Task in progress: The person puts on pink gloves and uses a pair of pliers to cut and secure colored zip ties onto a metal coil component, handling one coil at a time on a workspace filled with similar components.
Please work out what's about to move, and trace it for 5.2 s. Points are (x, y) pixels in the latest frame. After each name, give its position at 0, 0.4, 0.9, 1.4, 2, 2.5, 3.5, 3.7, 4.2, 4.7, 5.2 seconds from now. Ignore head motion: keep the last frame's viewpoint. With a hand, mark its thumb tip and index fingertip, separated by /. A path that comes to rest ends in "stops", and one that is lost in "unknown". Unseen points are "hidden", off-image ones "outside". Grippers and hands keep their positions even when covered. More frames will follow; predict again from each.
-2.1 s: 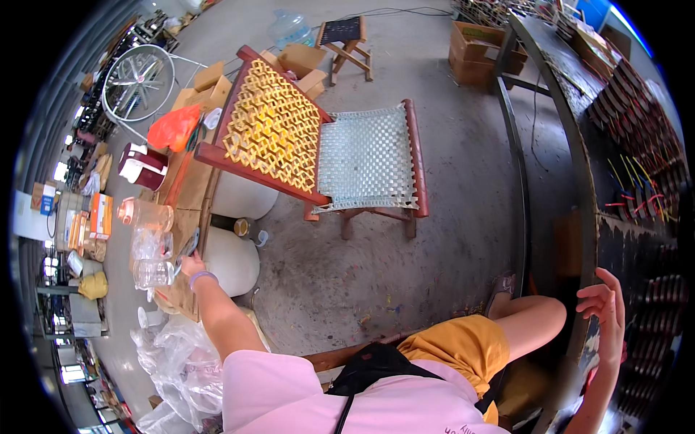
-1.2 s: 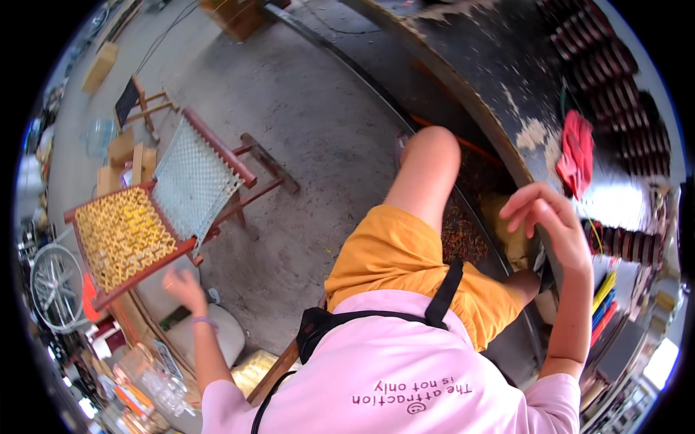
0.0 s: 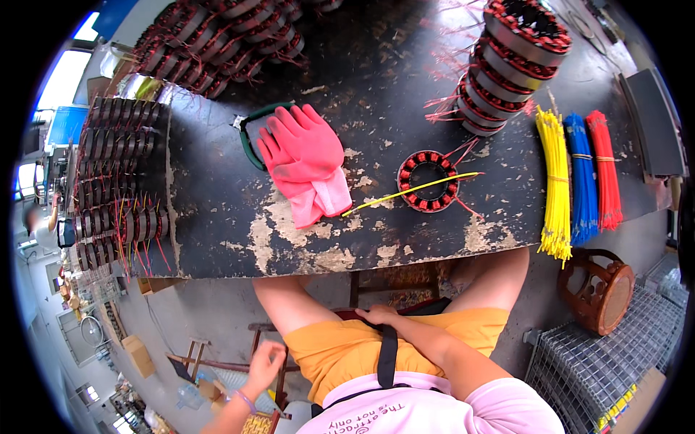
left hand: (282, 354)/(282, 350) (301, 252)/(297, 248) (319, 203)/(295, 180) (250, 128)/(253, 134) (376, 365)/(355, 345) (367, 370)/(349, 375) (203, 201)/(219, 111) (245, 236)/(277, 147) (195, 174)/(282, 116) (235, 220)/(260, 147) (199, 287)/(300, 239)
right hand: (352, 310)/(368, 315) (364, 270)/(371, 264) (337, 260)/(336, 245) (359, 250)/(353, 236) (372, 336)/(374, 325) (357, 313)/(376, 303) (290, 339)/(294, 335) (298, 301)/(305, 298) (293, 315)/(296, 311) (310, 316)/(314, 320) (355, 230)/(333, 190)

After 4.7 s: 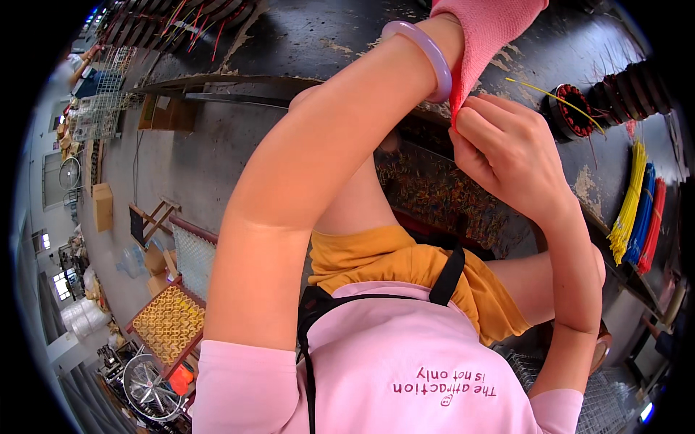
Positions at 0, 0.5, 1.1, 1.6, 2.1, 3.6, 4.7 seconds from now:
right hand: (451, 136)/(469, 136) (576, 75)/(549, 46) (534, 68)/(511, 74) (416, 138)/(408, 132) (401, 196)/(402, 190) (334, 306)/(312, 299) (235, 380)/(231, 365)

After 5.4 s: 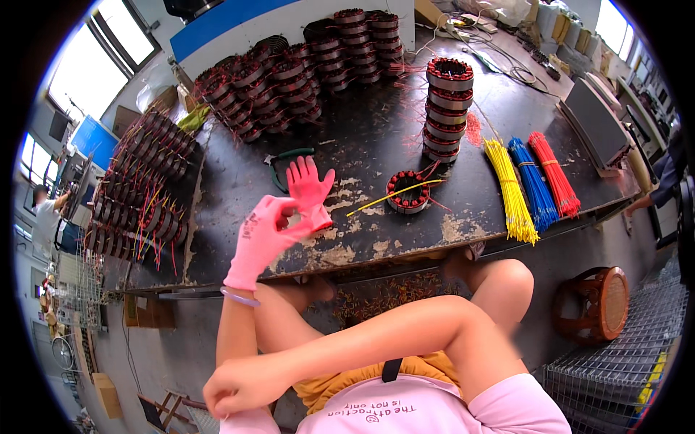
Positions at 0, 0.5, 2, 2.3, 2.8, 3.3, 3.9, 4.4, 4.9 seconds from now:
red-wound metal stator coil with yellow lead: (408, 192) (408, 192) (408, 192) (408, 192) (408, 192) (408, 192) (408, 192) (408, 192) (372, 214)
left hand: (306, 225)/(296, 205) (297, 193)/(302, 201) (344, 208)/(334, 212) (364, 225)/(354, 221) (358, 233)/(347, 237) (357, 237)/(351, 237) (340, 199)/(337, 189) (279, 216)/(306, 217) (369, 243)/(369, 197)
right hand: (221, 416)/(225, 415) (341, 237)/(337, 220) (339, 163)/(314, 146) (348, 152)/(344, 142) (346, 133)/(322, 130) (309, 119)/(298, 109) (283, 193)/(281, 147) (300, 227)/(288, 205) (370, 236)/(372, 228)

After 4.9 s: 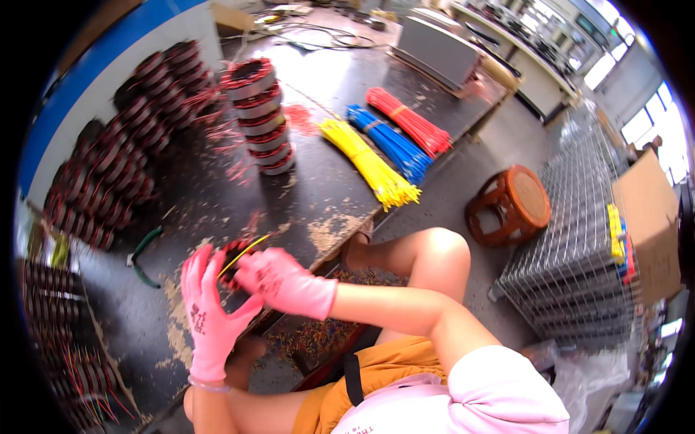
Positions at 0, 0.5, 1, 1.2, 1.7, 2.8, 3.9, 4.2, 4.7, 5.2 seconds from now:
red-wound metal stator coil with yellow lead: (239, 264) (229, 293) (231, 293) (230, 293) (231, 292) hidden (232, 292) (233, 291) (234, 290) (238, 289)
single blue wire: hidden hidden hidden hidden hidden hidden hidden (422, 162) (443, 138) (266, 284)
left hand: (250, 297)/(221, 255) (240, 316)/(216, 263) stops
right hand: (250, 286)/(247, 277) (409, 158)/(421, 155) (421, 158)/(427, 156) (419, 157)/(425, 153) (418, 152)/(418, 146) (414, 136)/(414, 134) (418, 170)/(426, 167) (429, 166)/(430, 165) (455, 155)/(457, 159) (461, 162)/(457, 155)

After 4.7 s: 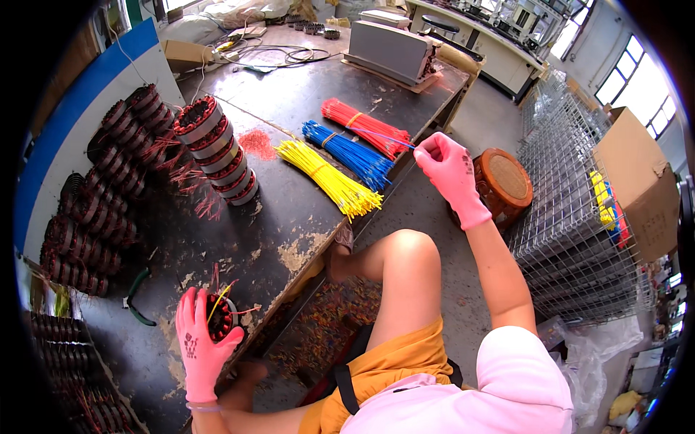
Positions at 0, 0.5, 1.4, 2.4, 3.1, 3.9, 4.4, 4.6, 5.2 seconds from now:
red-wound metal stator coil with yellow lead: (220, 318) (222, 316) (222, 316) (222, 334) hidden hidden hidden hidden hidden
single blue wire: (395, 140) (238, 310) hidden (192, 340) (211, 339) (196, 354) (211, 345) stops
bundle of red wires: (365, 127) (365, 127) (362, 127) (348, 138) stops
left hand: (235, 332)/(199, 291) (232, 313)/(229, 292) (189, 336)/(184, 310) (211, 324)/(203, 309) (219, 315)/(213, 296) (226, 325)/(221, 316) (234, 320)/(227, 313) (237, 318)/(230, 312) (237, 317)/(233, 311)
right hand: (410, 155)/(413, 158) (420, 160)/(416, 153) (351, 137)/(362, 114) (243, 317)/(244, 312) (230, 305)/(231, 306) (241, 307)/(231, 303) (234, 304)/(232, 301) (236, 301)/(237, 300) (247, 309)/(242, 304)

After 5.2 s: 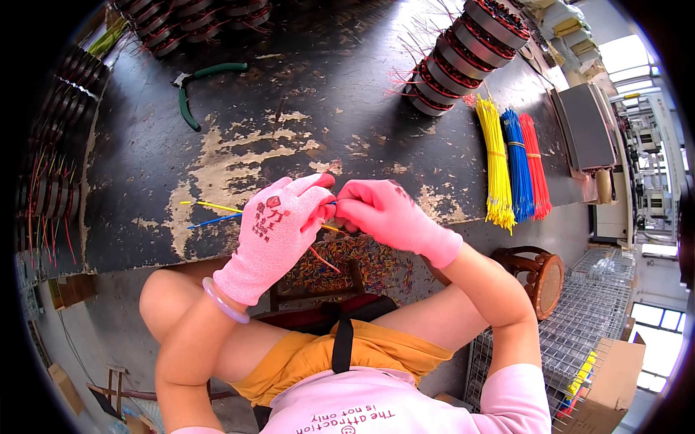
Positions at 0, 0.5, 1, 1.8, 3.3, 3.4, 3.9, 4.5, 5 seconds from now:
single blue wire: (265, 212) (266, 211) (264, 214) (272, 217) (267, 216) (253, 219) (288, 209) (295, 206) (295, 209)
left hand: (322, 210)/(324, 199) (322, 212)/(324, 200) (319, 213)/(323, 200) (321, 217)/(323, 206) (317, 216)/(324, 200) (304, 210)/(311, 189) (280, 195)/(292, 166) (279, 193)/(293, 167) (286, 194)/(300, 170)
right hand: (340, 211)/(338, 200) (336, 199)/(338, 201) (341, 210)/(336, 217) (351, 220)/(356, 193) (340, 213)/(338, 205) (334, 211)/(336, 207) (497, 180)/(496, 182) (537, 193)/(540, 194) (544, 194)/(544, 196)

